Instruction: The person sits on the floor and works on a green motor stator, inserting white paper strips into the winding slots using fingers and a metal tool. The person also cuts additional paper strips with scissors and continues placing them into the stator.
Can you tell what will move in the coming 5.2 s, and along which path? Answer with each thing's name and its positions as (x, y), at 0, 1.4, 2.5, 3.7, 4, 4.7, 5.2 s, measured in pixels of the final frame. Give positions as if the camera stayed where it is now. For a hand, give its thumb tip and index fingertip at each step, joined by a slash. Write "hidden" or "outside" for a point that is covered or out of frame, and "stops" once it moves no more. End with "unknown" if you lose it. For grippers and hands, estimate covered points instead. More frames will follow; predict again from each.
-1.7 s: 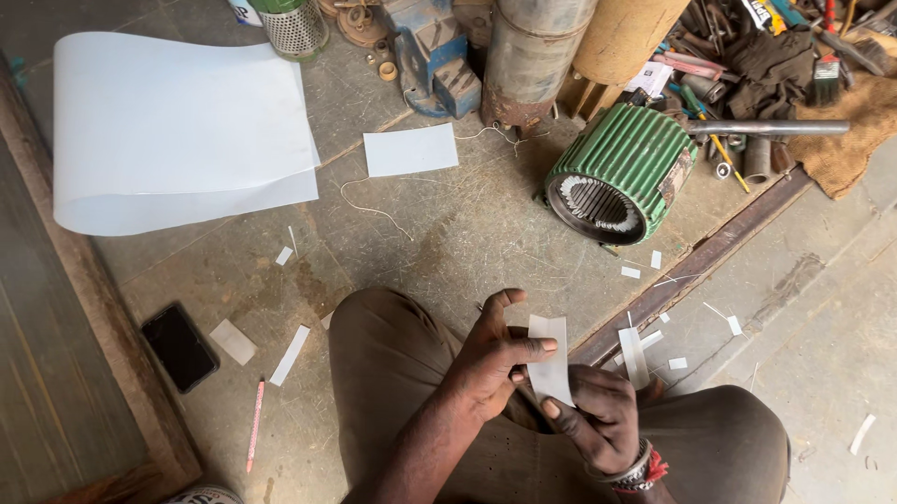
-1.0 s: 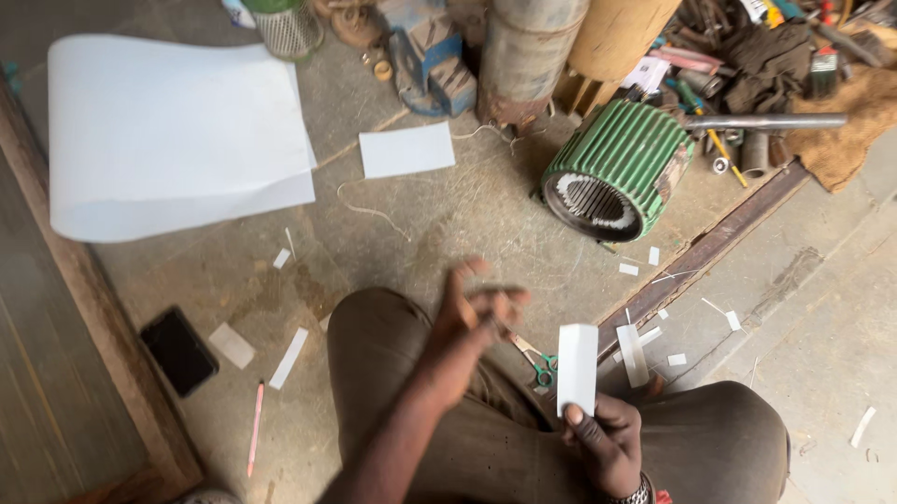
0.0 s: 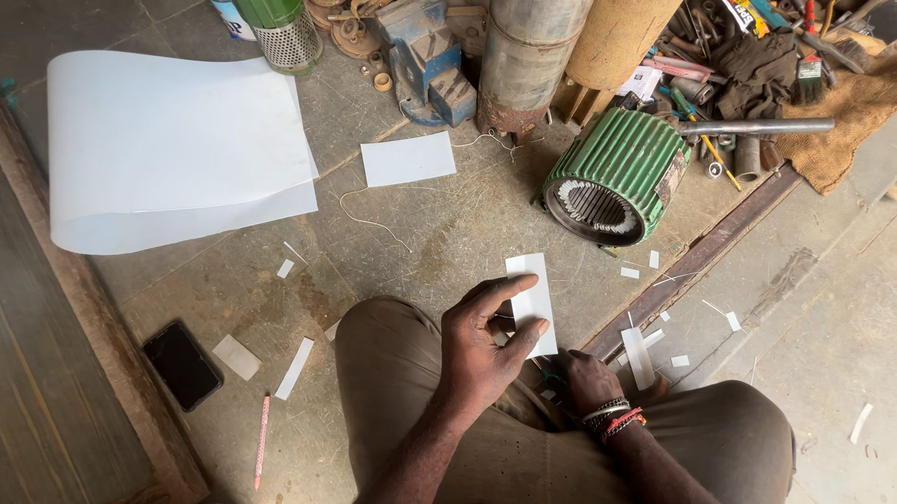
green-handled scissors: (549, 371) (579, 418) (582, 410) (600, 399) (600, 392) (559, 366) (559, 366)
white paper strip: (531, 304) (549, 295) (568, 314) (594, 353) (581, 349) (520, 350) (534, 358)
left hand: (543, 321)/(533, 279) (567, 337)/(552, 257) (588, 365)/(573, 281) (605, 401)/(602, 323) (592, 396)/(590, 319) (516, 323)/(515, 302) (524, 331)/(517, 324)
right hand: (557, 375)/(555, 357) (565, 490)/(589, 424) (561, 477)/(595, 427) (575, 461)/(584, 420) (573, 449)/(585, 424) (547, 390)/(555, 327) (519, 381)/(533, 331)

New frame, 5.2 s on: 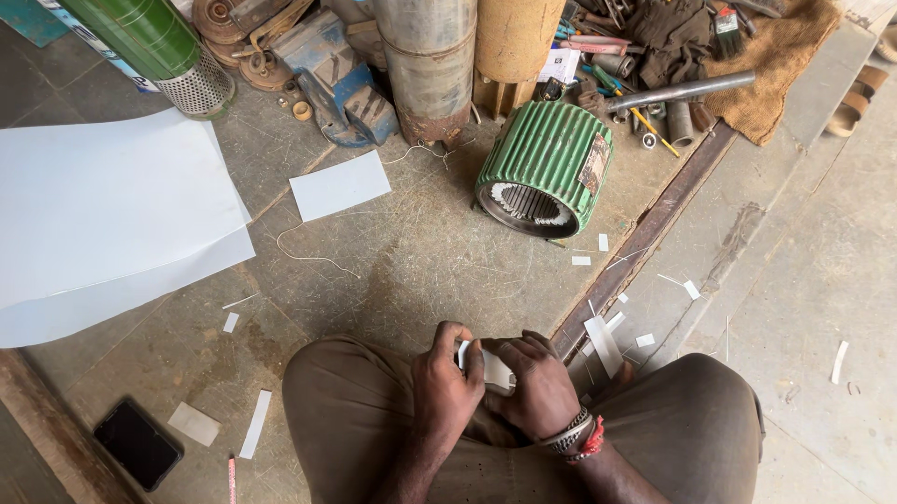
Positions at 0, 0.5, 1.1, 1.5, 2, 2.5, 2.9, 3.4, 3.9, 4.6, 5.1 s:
green motor stator: (544, 169) (544, 169) (547, 173) (537, 184) (516, 188) (516, 188) (516, 188) (516, 188) (516, 188) (519, 179) (522, 176)
white paper strip: (491, 368) (509, 371) (551, 316) (552, 309) (533, 254) (522, 245) (524, 248) (528, 252) (532, 253) (531, 232) (536, 213)
left hand: (478, 343)/(468, 337) (476, 368)/(491, 369) (498, 222)/(584, 149) (518, 237)/(568, 156) (500, 291)/(501, 284) (519, 284)/(526, 274) (518, 282)/(532, 272) (501, 264)/(539, 262) (499, 260)/(461, 249) (539, 189)/(537, 138) (544, 174)/(541, 120)
right hand: (479, 395)/(486, 341) (501, 395)/(499, 356) (548, 330)/(554, 317) (549, 318)/(555, 309) (530, 257)/(537, 254) (522, 247)/(527, 246) (522, 246)/(528, 246) (528, 261)/(536, 248) (528, 271)/(538, 268) (531, 242)/(532, 240) (530, 230)/(534, 230)

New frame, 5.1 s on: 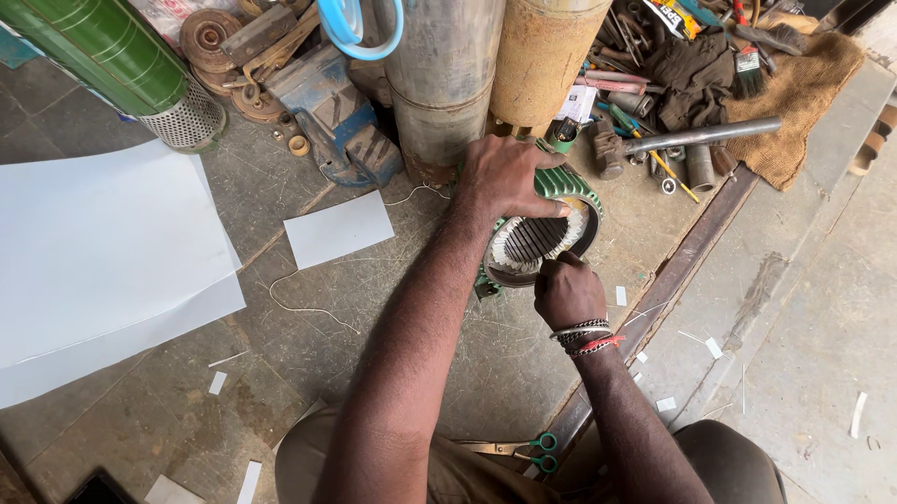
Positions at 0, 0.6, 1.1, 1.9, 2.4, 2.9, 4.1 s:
white paper strip: hidden hidden hidden (622, 397) (628, 373) (561, 269) (555, 260)
left hand: (560, 224)/(557, 164) (556, 207)/(556, 156) (553, 208)/(554, 158) (549, 210)/(551, 160) (551, 207)/(555, 157) (558, 206)/(559, 153) (563, 200)/(561, 151)
right hand: (541, 276)/(546, 277) (543, 275)/(545, 273) (542, 305)/(540, 268) (627, 404)/(647, 383) (603, 356)/(619, 340) (550, 266)/(561, 255) (560, 271)/(561, 269)

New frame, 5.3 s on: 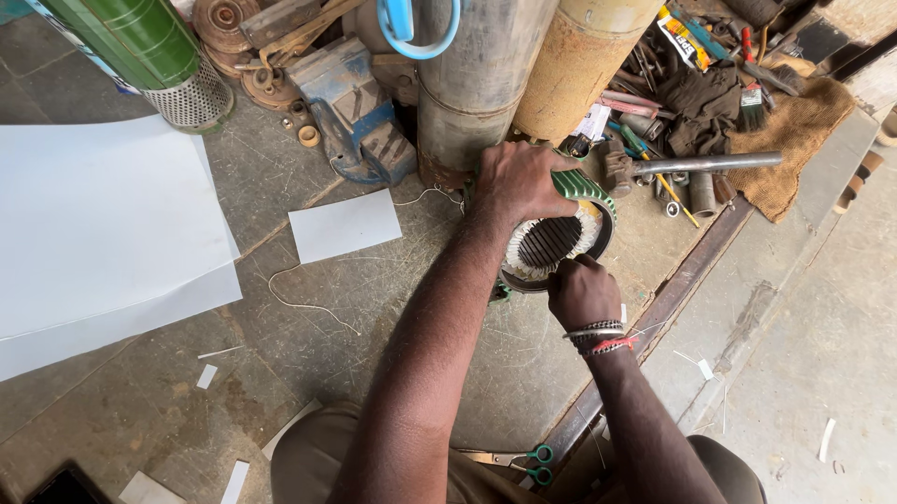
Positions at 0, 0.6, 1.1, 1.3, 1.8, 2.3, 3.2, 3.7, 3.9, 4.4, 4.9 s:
left hand: (569, 216)/(573, 170) (570, 220)/(573, 170) (562, 219)/(564, 171) (563, 218)/(565, 169) (564, 216)/(564, 168) (562, 214)/(565, 167) (567, 218)/(570, 170) (568, 219)/(571, 166) (563, 220)/(569, 170) (562, 217)/(567, 170) (553, 215)/(555, 165)
right hand: (553, 276)/(562, 278) (565, 293)/(564, 288) (556, 293)/(553, 274) (555, 318)/(555, 278) (555, 326)/(551, 272) (553, 275)/(536, 255) (543, 256)/(532, 244) (540, 256)/(531, 248) (536, 251)/(525, 245) (589, 312)/(576, 271) (555, 323)/(558, 266)

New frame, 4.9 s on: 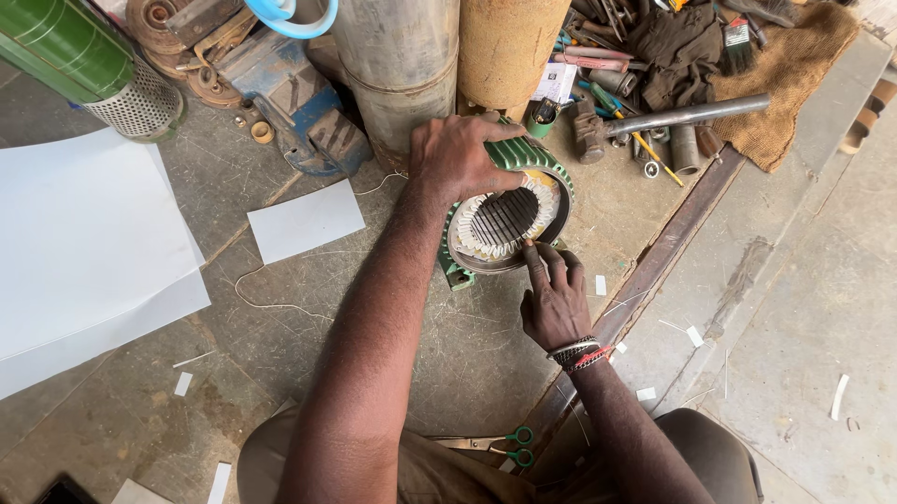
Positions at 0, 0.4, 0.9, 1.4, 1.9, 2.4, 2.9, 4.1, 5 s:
green motor stator: (505, 203) (503, 202) (491, 198) (474, 198) (475, 197) (481, 196) (479, 196) (468, 197) (478, 200)
left hand: (517, 188)/(516, 134) (513, 189)/(516, 133) (506, 189)/(509, 134) (514, 187)/(496, 133) (516, 172)/(495, 133) (515, 144)/(498, 133) (510, 139)/(496, 131) (503, 137)/(489, 128) (509, 153)/(498, 138)
right hand: (534, 299)/(530, 241) (541, 295)/(523, 234) (544, 288)/(537, 235) (543, 287)/(549, 228) (534, 292)/(545, 228) (532, 298)/(547, 229) (532, 298)/(543, 232) (528, 301)/(533, 237) (532, 280)/(574, 214)

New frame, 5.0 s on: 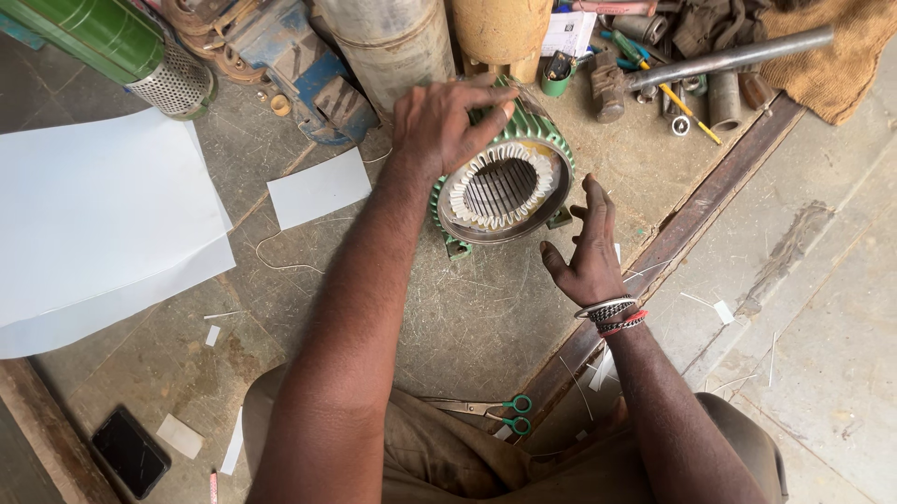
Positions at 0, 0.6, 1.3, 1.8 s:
green motor stator: (500, 169) (510, 166) (527, 164) (527, 164)
left hand: (513, 112)/(506, 98) (534, 190)/(531, 145) (480, 383)/(479, 355) (346, 424)/(348, 411)
right hand: (543, 249)/(588, 177) (529, 286)/(576, 203) (572, 271)/(609, 204) (548, 327)/(536, 268)

